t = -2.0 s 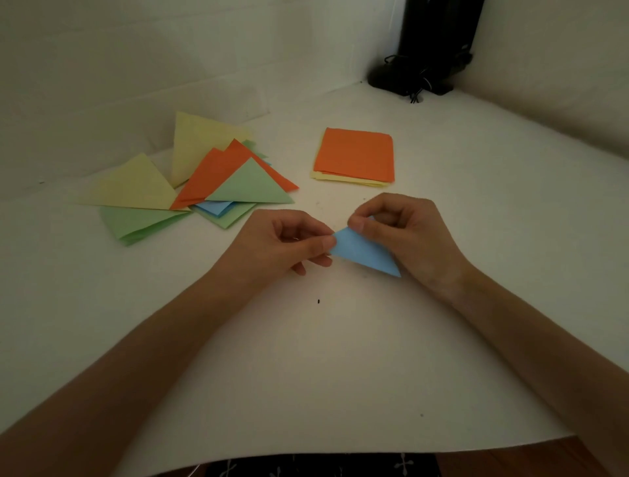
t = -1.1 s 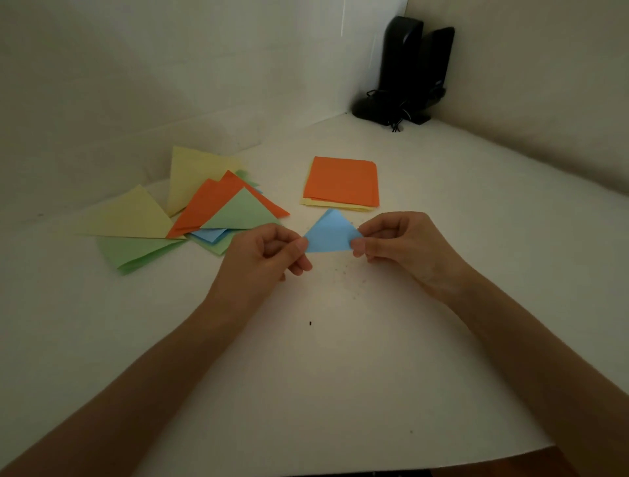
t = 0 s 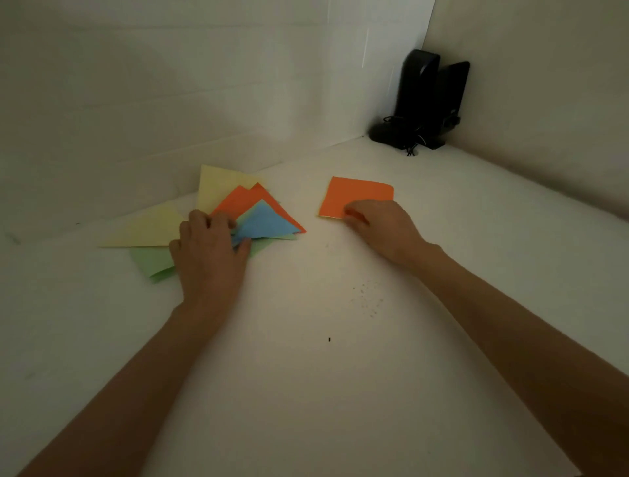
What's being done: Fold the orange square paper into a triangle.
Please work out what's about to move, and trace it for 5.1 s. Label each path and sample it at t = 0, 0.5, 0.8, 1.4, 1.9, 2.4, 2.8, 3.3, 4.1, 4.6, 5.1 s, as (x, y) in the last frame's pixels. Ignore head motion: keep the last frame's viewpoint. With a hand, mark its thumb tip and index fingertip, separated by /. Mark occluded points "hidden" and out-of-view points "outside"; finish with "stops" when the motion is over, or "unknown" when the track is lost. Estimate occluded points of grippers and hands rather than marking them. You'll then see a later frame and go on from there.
blue paper triangle: (263, 224) (306, 241) (259, 215) (258, 223) stops
orange paper sheet: (356, 195) (356, 196) (368, 205) (325, 234) (328, 239) (315, 289) (320, 296) (321, 284) (320, 277) (319, 277) (315, 272)
left hand: (238, 237)/(227, 228) (305, 266)/(304, 258) (284, 243)/(274, 242) (322, 252)/(328, 233) (300, 257)/(310, 240) (331, 271)/(327, 238) (338, 269)/(343, 255) (330, 253)/(335, 244) (317, 252)/(328, 237) (316, 250)/(324, 239) (311, 247)/(319, 234)
right hand: (347, 212)/(347, 206) (363, 209)/(369, 219) (392, 216)/(394, 217) (363, 257)/(358, 262) (360, 258)/(359, 265) (350, 272)/(351, 281) (352, 269)/(355, 283) (360, 258)/(359, 246) (360, 257)/(367, 258) (366, 264)/(351, 256) (372, 249)/(354, 256)

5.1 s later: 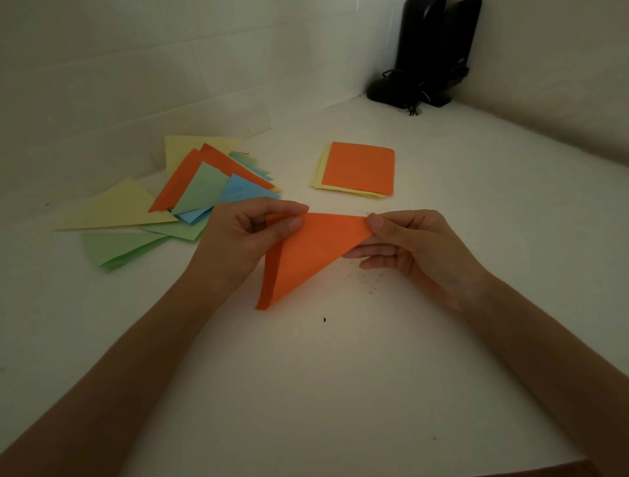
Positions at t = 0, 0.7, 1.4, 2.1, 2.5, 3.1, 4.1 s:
orange paper sheet: (307, 248) (310, 259) (313, 248) (324, 231) (335, 236) (333, 246) (328, 247)
left hand: (301, 219)/(308, 204) (303, 236)/(311, 223) (371, 292)/(348, 248) (363, 276)/(359, 232) (355, 265)/(352, 239) (374, 292)/(350, 242) (282, 216)/(283, 215)
right hand: (369, 219)/(349, 228) (358, 241)/(371, 257) (358, 245)/(372, 255) (373, 233)/(381, 245) (371, 225)/(369, 213) (353, 254)/(347, 221) (350, 255)/(340, 248)

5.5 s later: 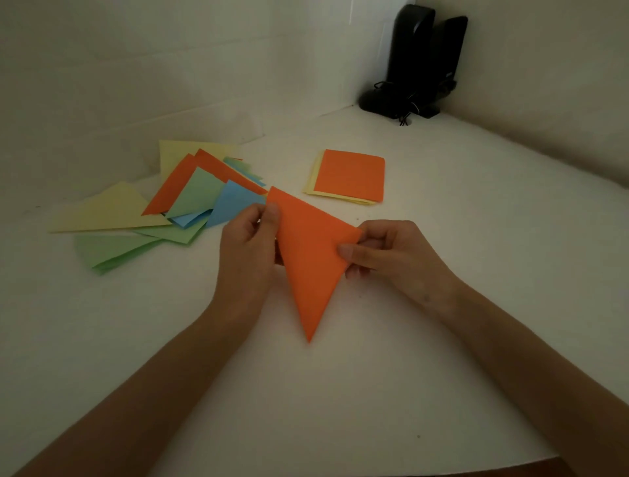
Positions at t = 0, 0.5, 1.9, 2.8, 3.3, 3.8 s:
orange paper sheet: (313, 251) (309, 242) (325, 316) (332, 313) (354, 277) (362, 292)
left hand: (273, 198)/(286, 221) (278, 196)/(290, 224) (328, 229)/(331, 260) (335, 235)/(334, 251) (310, 229)/(310, 234) (303, 262)/(309, 259)
right hand: (337, 250)/(341, 256) (331, 258)/(331, 259) (345, 242)/(334, 239) (342, 241)/(342, 250) (345, 246)/(348, 240) (346, 260)/(343, 260)

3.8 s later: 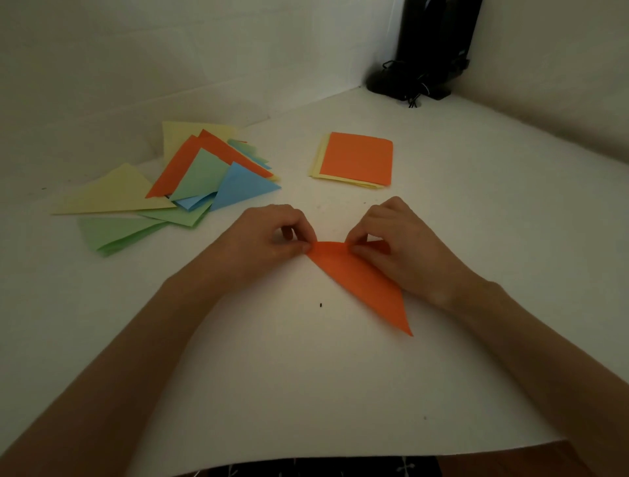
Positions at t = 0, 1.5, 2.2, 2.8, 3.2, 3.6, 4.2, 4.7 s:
orange paper sheet: (369, 276) (365, 289) (341, 254) (378, 263) (385, 265) (361, 266) (340, 262) (372, 250)
left hand: (309, 245)/(315, 243) (280, 279)/(301, 254) (332, 231)/(317, 194) (324, 209)/(346, 210) (330, 215)/(355, 220) (334, 224)/(320, 250) (300, 219)/(306, 216) (302, 236)/(325, 220)
right hand: (352, 244)/(349, 245) (387, 252)/(374, 236) (347, 211)/(343, 224) (350, 217)/(350, 232) (353, 218)/(353, 235) (358, 207)/(357, 220) (356, 222)/(342, 208) (365, 198)/(347, 219)

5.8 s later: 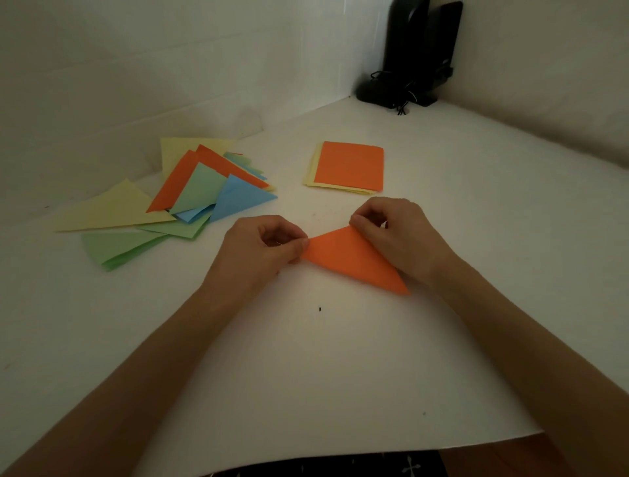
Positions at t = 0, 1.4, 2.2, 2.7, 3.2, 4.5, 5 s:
orange paper sheet: (354, 257) (357, 274) (361, 272) (316, 239) (234, 191) (216, 226) (216, 226)
orange paper sheet: (350, 165) (350, 165) (350, 165) (350, 165) (342, 163) (334, 214) (321, 236)
left hand: (305, 239)/(307, 237) (330, 308)/(330, 254) (321, 257)/(314, 251) (286, 237)/(268, 232) (199, 205)/(194, 194) (302, 184)/(321, 192) (333, 217)/(328, 189)
right hand: (354, 215)/(349, 221) (395, 264)/(350, 245) (408, 249)/(389, 229) (347, 181)/(346, 174) (349, 179)/(346, 184) (367, 207)/(374, 221) (352, 221)/(363, 232)

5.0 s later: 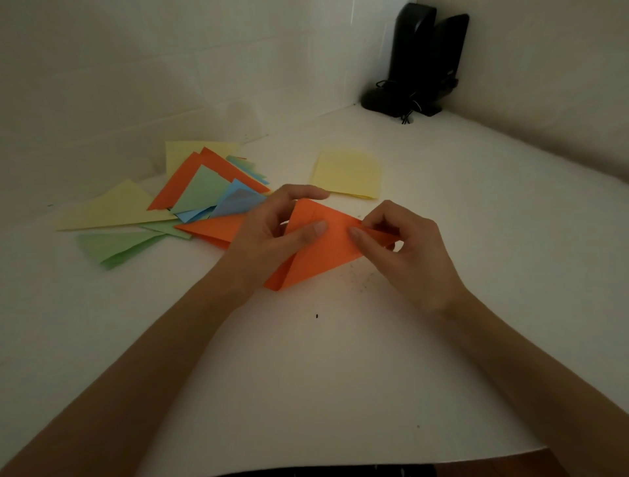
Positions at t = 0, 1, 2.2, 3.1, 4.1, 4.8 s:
orange paper sheet: (318, 244) (315, 262) (321, 251) (335, 228) (315, 176) (357, 203)
left hand: (332, 224)/(329, 196) (324, 230)/(332, 224) (314, 222)/(320, 210) (313, 211)/(319, 202) (307, 191)/(328, 183) (333, 196)/(343, 194)
right hand: (352, 228)/(362, 240) (346, 239)/(350, 232) (362, 226)/(364, 228) (376, 220)/(372, 223) (362, 217)/(362, 224) (373, 202)/(377, 210)

